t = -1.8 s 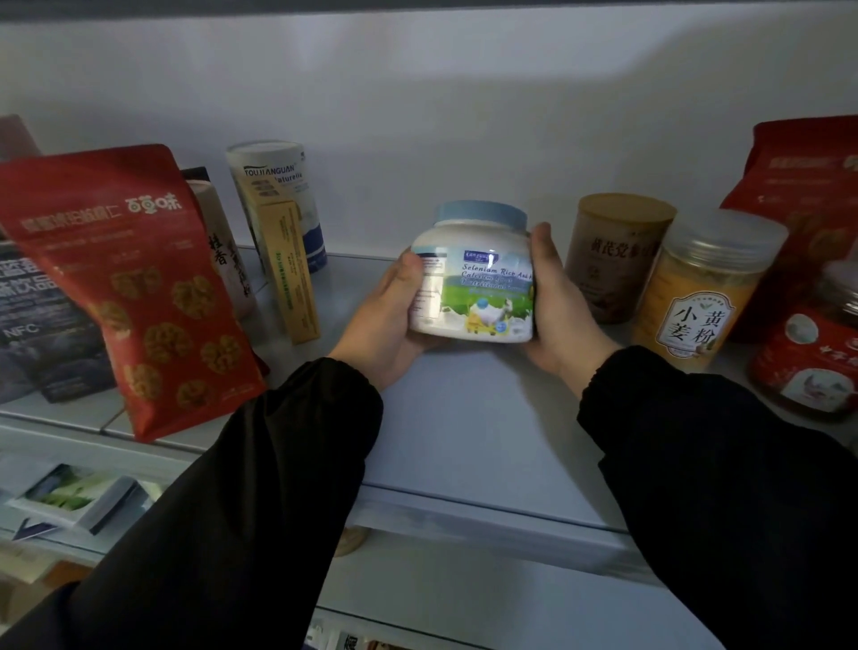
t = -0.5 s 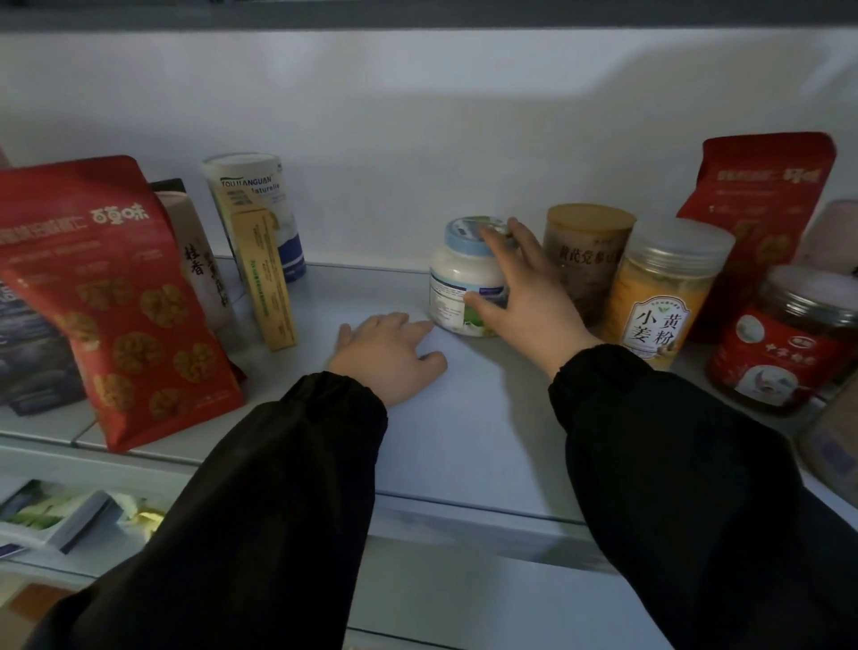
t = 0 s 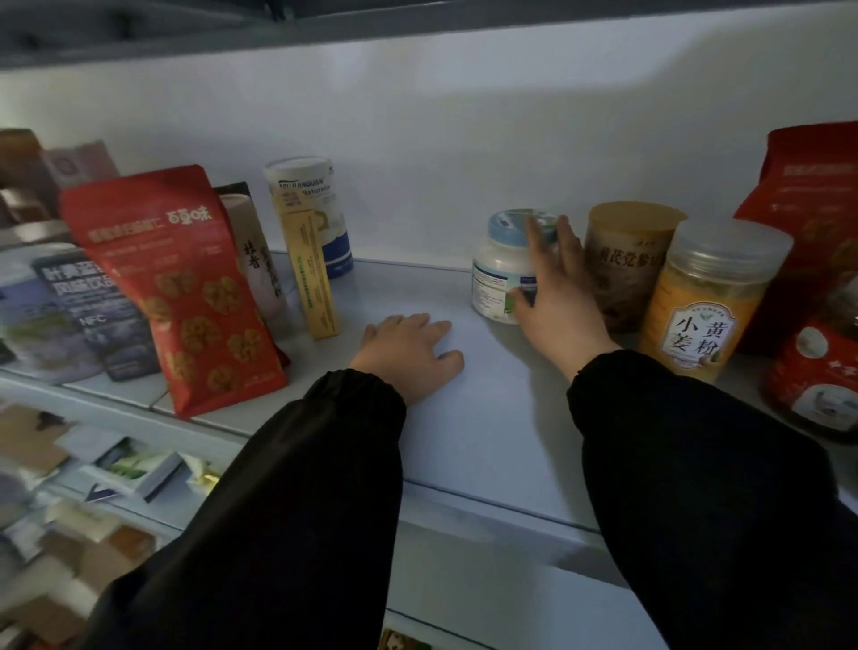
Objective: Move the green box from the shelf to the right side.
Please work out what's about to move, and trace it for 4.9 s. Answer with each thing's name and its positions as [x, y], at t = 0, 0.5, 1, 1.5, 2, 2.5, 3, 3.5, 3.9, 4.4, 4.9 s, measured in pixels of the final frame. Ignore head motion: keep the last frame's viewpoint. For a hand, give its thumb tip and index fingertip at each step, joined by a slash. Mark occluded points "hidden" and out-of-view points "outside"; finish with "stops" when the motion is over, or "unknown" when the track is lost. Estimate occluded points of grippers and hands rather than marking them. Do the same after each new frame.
green vegetable powder box: [310, 273] [310, 273] [320, 247] [398, 260] [419, 274] [420, 271] [409, 269] [415, 275] [431, 274] [415, 258] [416, 253]
left hand: [453, 348]/[444, 317] [355, 300]/[306, 261] [325, 282]/[303, 273] [376, 265]/[387, 263] [378, 266]/[420, 285] [421, 294]/[418, 273] [425, 285]/[421, 262] [431, 289]/[440, 273] [423, 296]/[439, 311] [368, 255]/[423, 260] [419, 278]/[424, 270]
right hand: [521, 291]/[532, 220] [419, 363]/[415, 338] [420, 364]/[414, 331] [442, 303]/[444, 284] [469, 301]/[465, 255] [465, 292]/[462, 249] [462, 270]/[435, 260] [447, 270]/[428, 234] [431, 285]/[459, 235] [486, 254]/[464, 248] [446, 287]/[464, 221]

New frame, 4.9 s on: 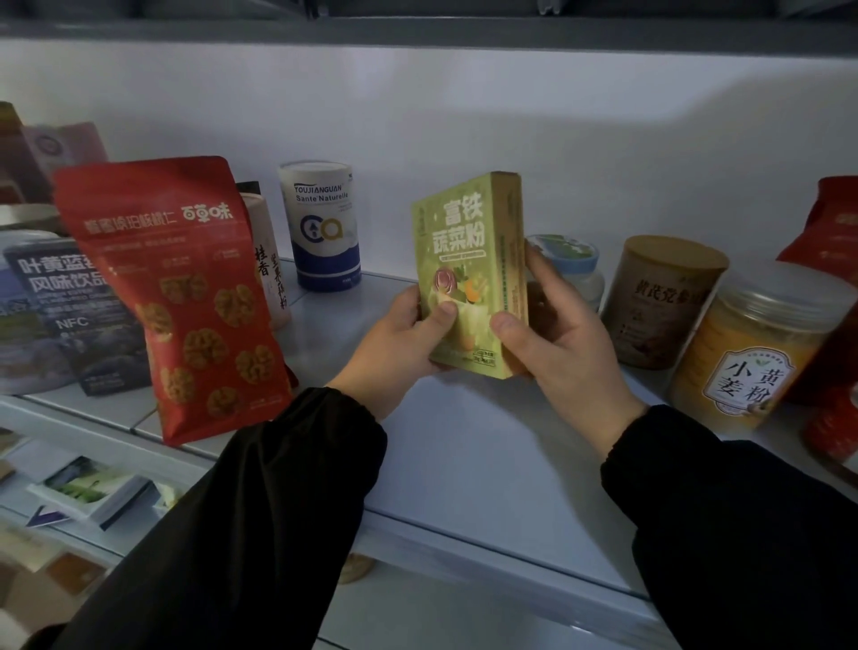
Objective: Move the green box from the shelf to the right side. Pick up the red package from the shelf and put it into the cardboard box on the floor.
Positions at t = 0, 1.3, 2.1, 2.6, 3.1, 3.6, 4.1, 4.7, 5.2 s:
green vegetable powder box: [472, 275] [449, 280] [451, 261] [464, 260] stops
red walnut snack pouch: [186, 298] [186, 298] [186, 298] [186, 298] [198, 297] [249, 296] [389, 287] [398, 303] [396, 295]
left hand: [454, 300]/[454, 291] [414, 310]/[418, 284] [420, 291]/[420, 286] [416, 385]/[408, 368] [232, 356]/[150, 352] [295, 357]/[244, 330] [407, 346]/[388, 328] [407, 346]/[387, 329] [410, 347]/[379, 333]
right hand: [493, 314]/[514, 243] [498, 362]/[500, 347] [471, 386]/[468, 359] [430, 417]/[426, 353] [367, 427]/[352, 378] [367, 425]/[357, 375] [407, 354]/[404, 329] [408, 349]/[396, 327] [406, 335]/[398, 315]

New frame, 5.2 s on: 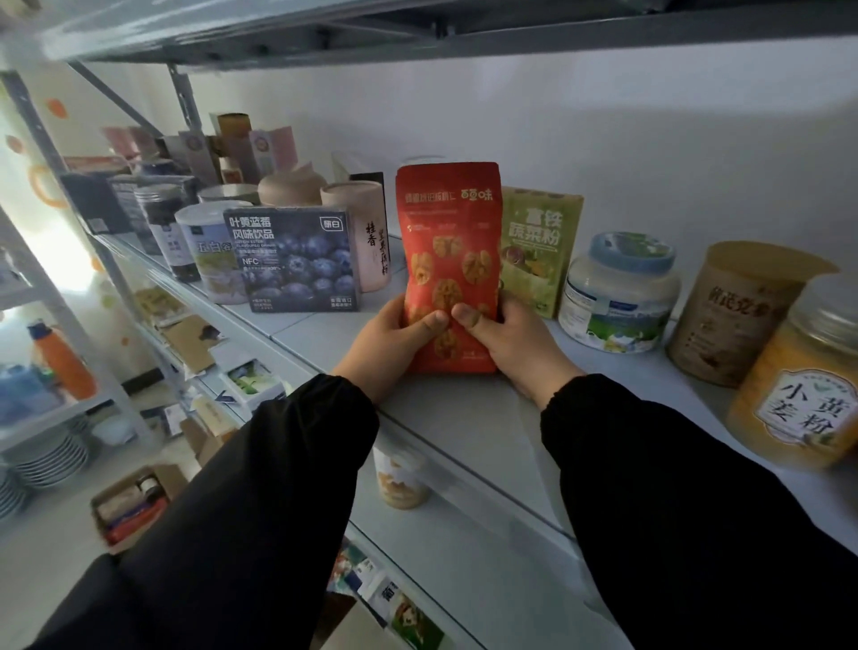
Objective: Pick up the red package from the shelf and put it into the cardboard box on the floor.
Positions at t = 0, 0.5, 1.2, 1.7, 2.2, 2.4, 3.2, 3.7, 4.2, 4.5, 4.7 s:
red walnut snack pouch: [450, 268] [456, 259] [446, 266] [443, 273] [466, 282] [479, 274] [453, 267] [278, 313] [3, 450] outside outside
left hand: [450, 310]/[439, 300] [427, 306]/[441, 292] [417, 282]/[445, 294] [417, 282]/[451, 298] [411, 292]/[426, 300] [432, 303]/[416, 312] [456, 334]/[444, 300] [289, 385]/[283, 346] [23, 511]/[29, 484] outside outside
right hand: [450, 300]/[455, 287] [472, 296]/[478, 275] [471, 277]/[447, 287] [472, 284]/[441, 292] [449, 326]/[444, 294] [451, 303]/[468, 266] [460, 292]/[471, 261] [277, 396]/[307, 329] [28, 519]/[63, 472] outside outside

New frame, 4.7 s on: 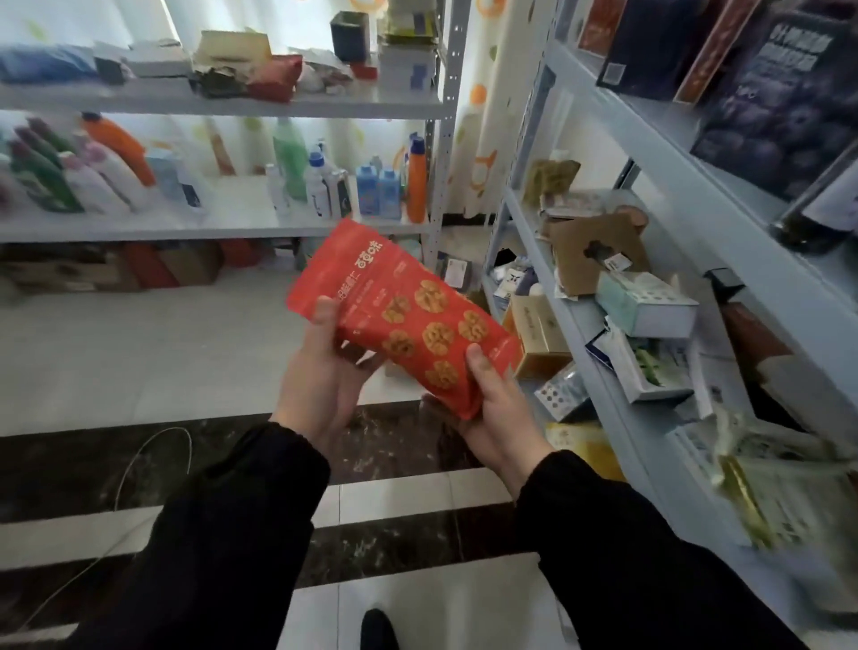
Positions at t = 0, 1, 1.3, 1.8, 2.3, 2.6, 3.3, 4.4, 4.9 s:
red walnut snack pouch: [406, 319] [396, 251] [398, 265] [403, 316] [401, 331] stops
left hand: [330, 293]/[358, 296] [371, 247]/[360, 248] [377, 259]/[369, 262] [388, 318]/[385, 317] [387, 336]/[382, 328] [391, 335]/[383, 323] [397, 341]/[394, 323] [399, 328]/[394, 312] [380, 237]/[377, 224]
right hand: [466, 345]/[465, 334] [411, 232]/[420, 241] [412, 257]/[424, 262] [417, 312]/[421, 312] [412, 331]/[417, 328] [413, 331]/[421, 313] [413, 328]/[407, 320] [404, 330]/[406, 313] [396, 240]/[399, 230]

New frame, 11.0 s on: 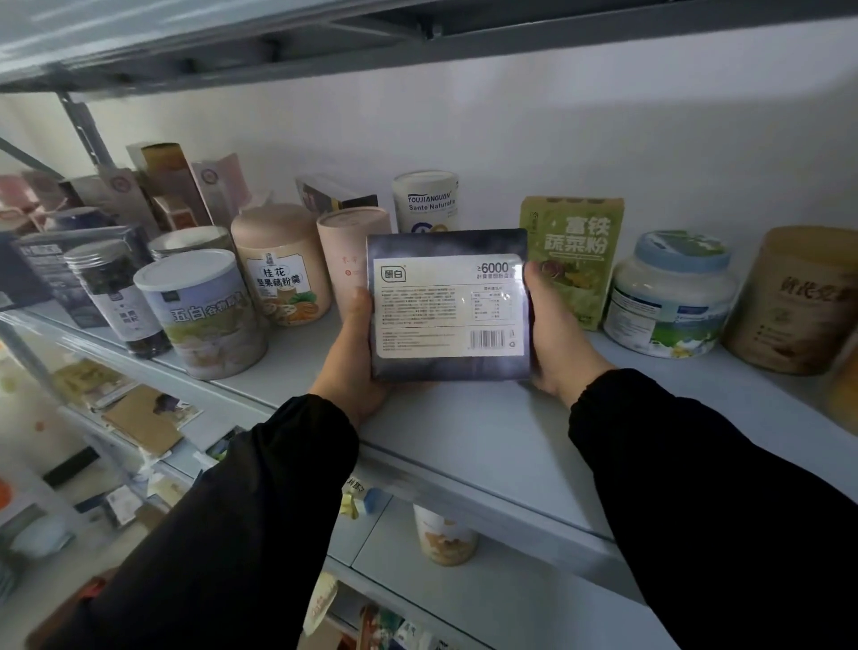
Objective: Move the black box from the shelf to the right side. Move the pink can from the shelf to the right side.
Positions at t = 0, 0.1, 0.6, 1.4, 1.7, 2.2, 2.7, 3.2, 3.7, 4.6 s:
black blueberry drink box: [449, 306] [448, 307] [452, 312] [426, 337] [442, 316] [536, 316] [598, 315] [607, 304] [612, 302] [622, 305]
pink cylindrical can: [351, 255] [351, 255] [351, 255] [351, 255] [351, 255] [351, 255] [351, 255] [351, 255] [351, 255] [360, 271]
left hand: [358, 287]/[414, 293] [354, 287]/[412, 291] [347, 292]/[418, 297] [389, 346]/[397, 347] [380, 286]/[428, 292] [474, 350]/[474, 323] [518, 365]/[499, 322] [514, 366]/[499, 331] [513, 365]/[498, 333] [383, 336]/[342, 303]
right hand: [519, 265]/[475, 280] [526, 259]/[470, 279] [536, 248]/[468, 276] [438, 368]/[456, 302] [459, 328]/[483, 294] [560, 348]/[620, 242] [637, 346]/[708, 257] [640, 337]/[709, 261] [658, 330]/[720, 268] [423, 360]/[418, 337]

